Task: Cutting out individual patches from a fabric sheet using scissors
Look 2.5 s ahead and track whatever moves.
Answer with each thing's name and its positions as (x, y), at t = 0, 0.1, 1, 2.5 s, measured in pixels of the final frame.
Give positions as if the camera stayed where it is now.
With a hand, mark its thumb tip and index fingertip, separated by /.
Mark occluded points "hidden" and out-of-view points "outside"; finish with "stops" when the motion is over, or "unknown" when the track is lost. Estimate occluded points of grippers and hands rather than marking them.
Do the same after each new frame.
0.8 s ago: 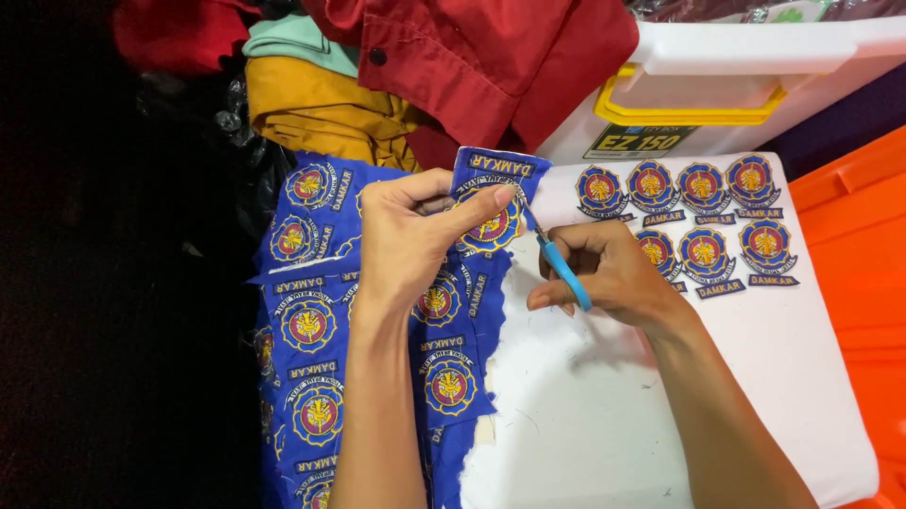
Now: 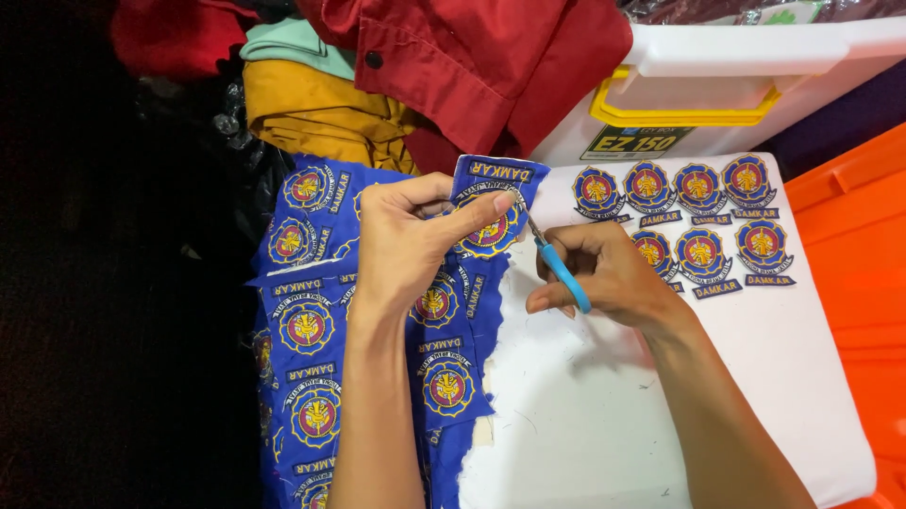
blue-handled scissors: (552, 256) (552, 257) (593, 222) (553, 243)
left hand: (507, 203)/(490, 202) (505, 204)/(491, 201) (498, 182)/(484, 174) (515, 189)/(504, 183)
right hand: (526, 308)/(553, 296) (525, 306)/(554, 295) (549, 262)/(561, 252) (521, 285)/(525, 264)

